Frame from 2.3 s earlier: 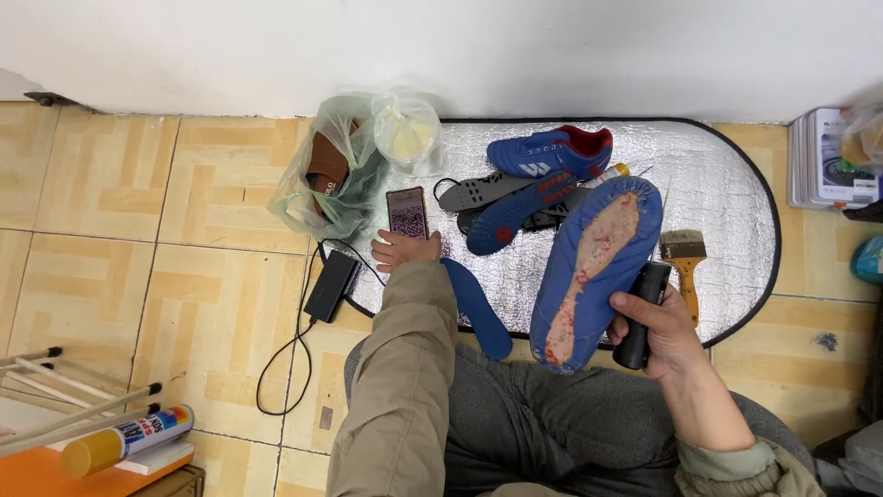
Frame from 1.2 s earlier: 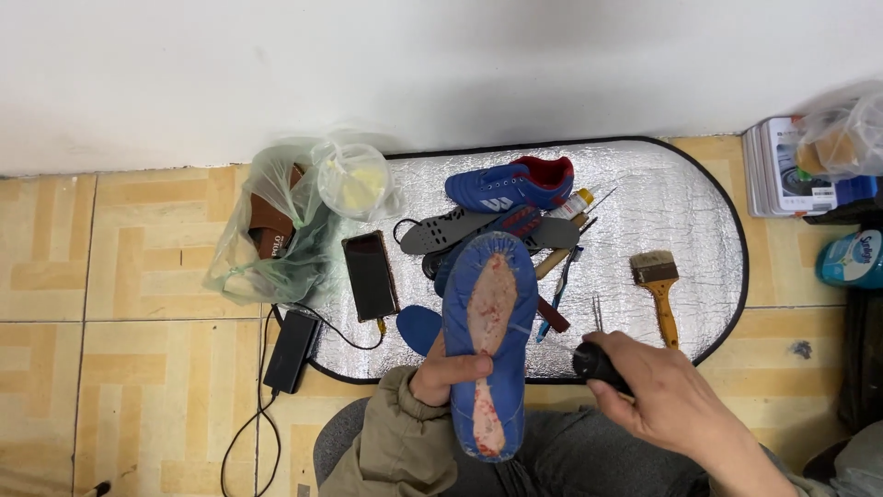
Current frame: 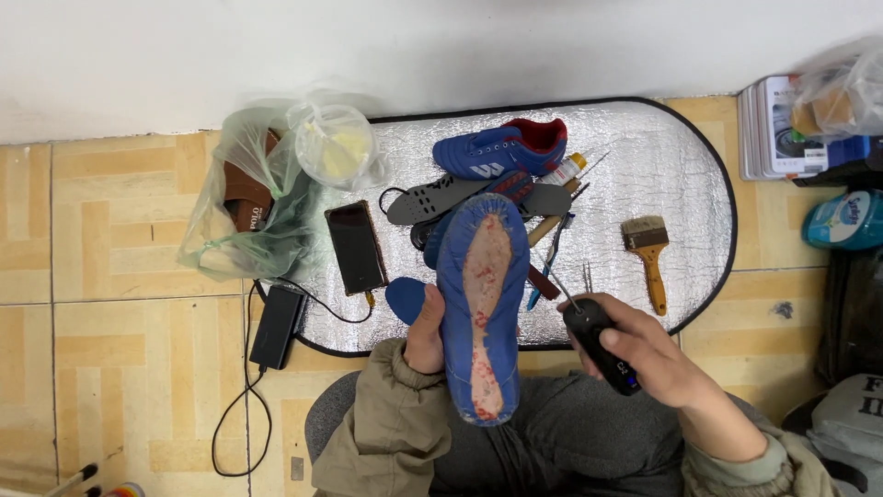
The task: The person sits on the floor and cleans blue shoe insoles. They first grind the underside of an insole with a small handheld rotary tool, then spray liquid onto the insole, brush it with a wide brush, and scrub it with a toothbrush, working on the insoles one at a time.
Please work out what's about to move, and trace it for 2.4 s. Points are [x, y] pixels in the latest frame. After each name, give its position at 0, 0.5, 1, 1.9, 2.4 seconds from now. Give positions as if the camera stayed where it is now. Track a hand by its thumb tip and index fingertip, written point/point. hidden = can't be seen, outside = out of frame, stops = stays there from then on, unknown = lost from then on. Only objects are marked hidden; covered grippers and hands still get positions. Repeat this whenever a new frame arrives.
blue shoe with sole removed: [483, 308] [487, 297] [496, 301] [498, 323] [505, 329]
black handheld rotary tool: [599, 342] [603, 332] [615, 338] [617, 330] [613, 347]
left hand: [433, 287]/[480, 240] [435, 275]/[493, 257] [448, 262]/[503, 236] [443, 270]/[517, 249] [459, 306]/[514, 252]
right hand: [606, 336]/[565, 309] [619, 311]/[569, 279] [634, 306]/[574, 285] [620, 340]/[592, 305] [608, 364]/[599, 312]

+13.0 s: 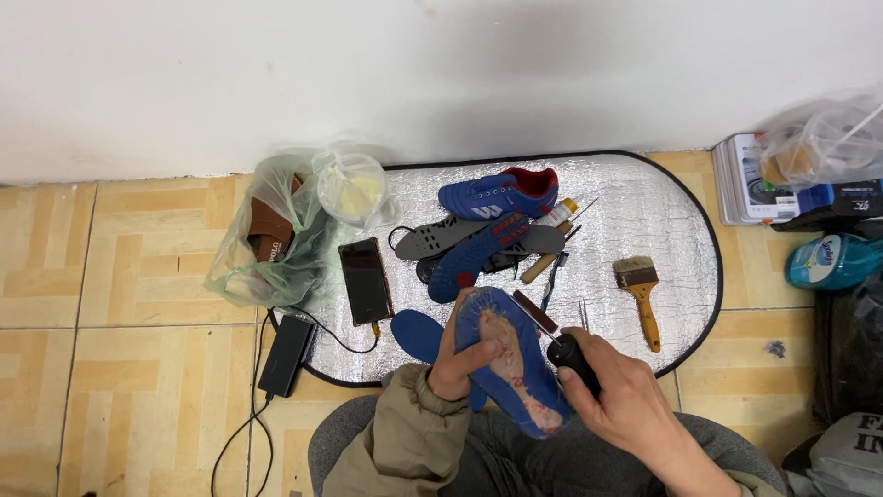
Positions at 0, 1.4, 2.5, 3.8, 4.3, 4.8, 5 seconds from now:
blue shoe with sole removed: [510, 362] [465, 344] stops
black handheld rotary tool: [573, 363] [529, 382] [527, 380] stops
left hand: [490, 348]/[498, 290] [462, 354]/[439, 295] stops
right hand: [571, 372]/[568, 333] [529, 396]/[526, 348] [525, 392]/[523, 350] [525, 392]/[523, 349] [519, 391]/[519, 350] stops

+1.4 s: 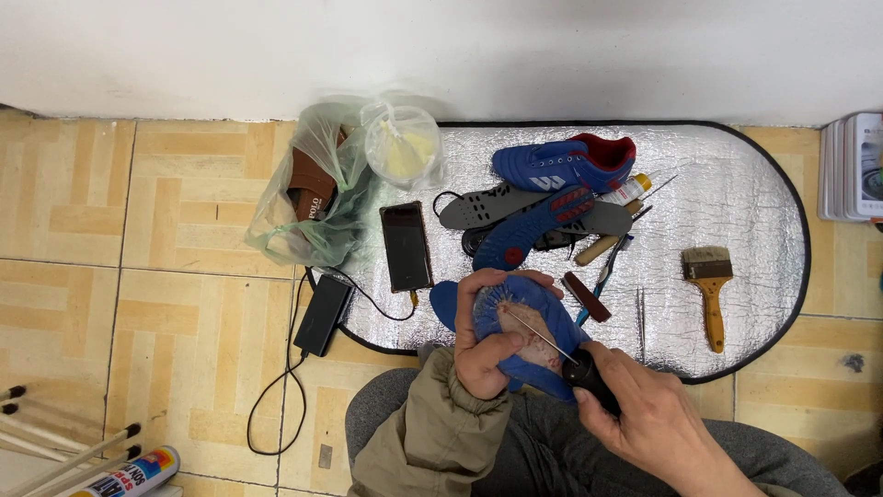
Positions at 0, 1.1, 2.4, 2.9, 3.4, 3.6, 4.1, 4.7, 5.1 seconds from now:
left hand: [521, 345]/[503, 278] [517, 348]/[505, 275] [516, 346]/[503, 279] [515, 346]/[504, 277] [517, 348]/[507, 277] [516, 347]/[505, 279] [519, 348]/[509, 281] [514, 346]/[514, 279] [514, 347]/[521, 274]

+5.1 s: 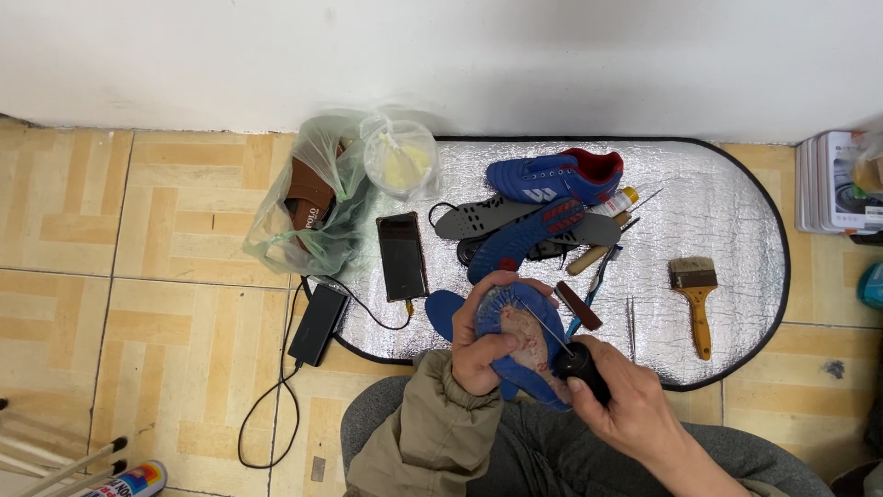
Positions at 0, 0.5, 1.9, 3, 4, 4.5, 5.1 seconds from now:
blue shoe with sole removed: [521, 342] [522, 342] [514, 337] [517, 333] [519, 327] [528, 320] [531, 318]
black handheld rotary tool: [579, 371] [580, 371] [566, 378] [567, 378] [559, 380] [550, 393] [549, 391]
left hand: [510, 348]/[516, 277] [513, 345]/[512, 278] [505, 344]/[503, 274] [506, 342]/[501, 272] [503, 340]/[491, 276] [500, 330]/[478, 287] [502, 331]/[481, 288]
right hand: [575, 377]/[576, 342] [575, 378]/[575, 343] [561, 385]/[566, 347] [562, 388]/[567, 349] [554, 388]/[558, 353] [546, 401]/[547, 364] [542, 401]/[542, 364]

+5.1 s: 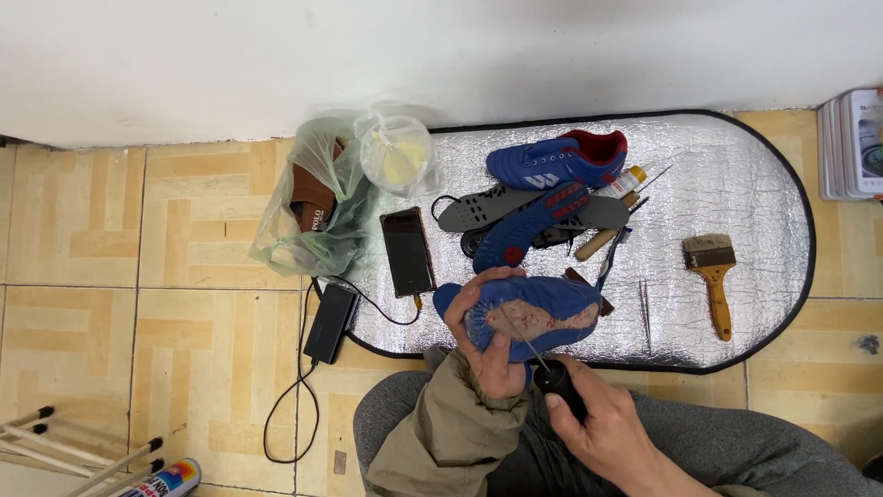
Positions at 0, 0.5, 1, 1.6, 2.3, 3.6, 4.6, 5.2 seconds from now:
blue shoe with sole removed: [533, 316] [533, 317] [533, 317] [532, 314] [531, 317] [511, 306] [576, 402] [576, 402]
black handheld rotary tool: [559, 388] [552, 387] [551, 389] [546, 395] [548, 394] [601, 467] [645, 465] [651, 297]
left hand: [504, 330]/[480, 287] [505, 331]/[481, 286] [507, 331]/[482, 287] [505, 333]/[480, 287] [504, 331]/[480, 288] [568, 332]/[591, 307] [618, 381]/[630, 415] [556, 225]/[535, 210]
right hand: [552, 398]/[550, 360] [545, 399]/[545, 362] [544, 401]/[545, 362] [543, 404]/[541, 366] [542, 407]/[539, 373] [603, 449]/[577, 417] [658, 432]/[623, 418] [641, 299]/[662, 288]

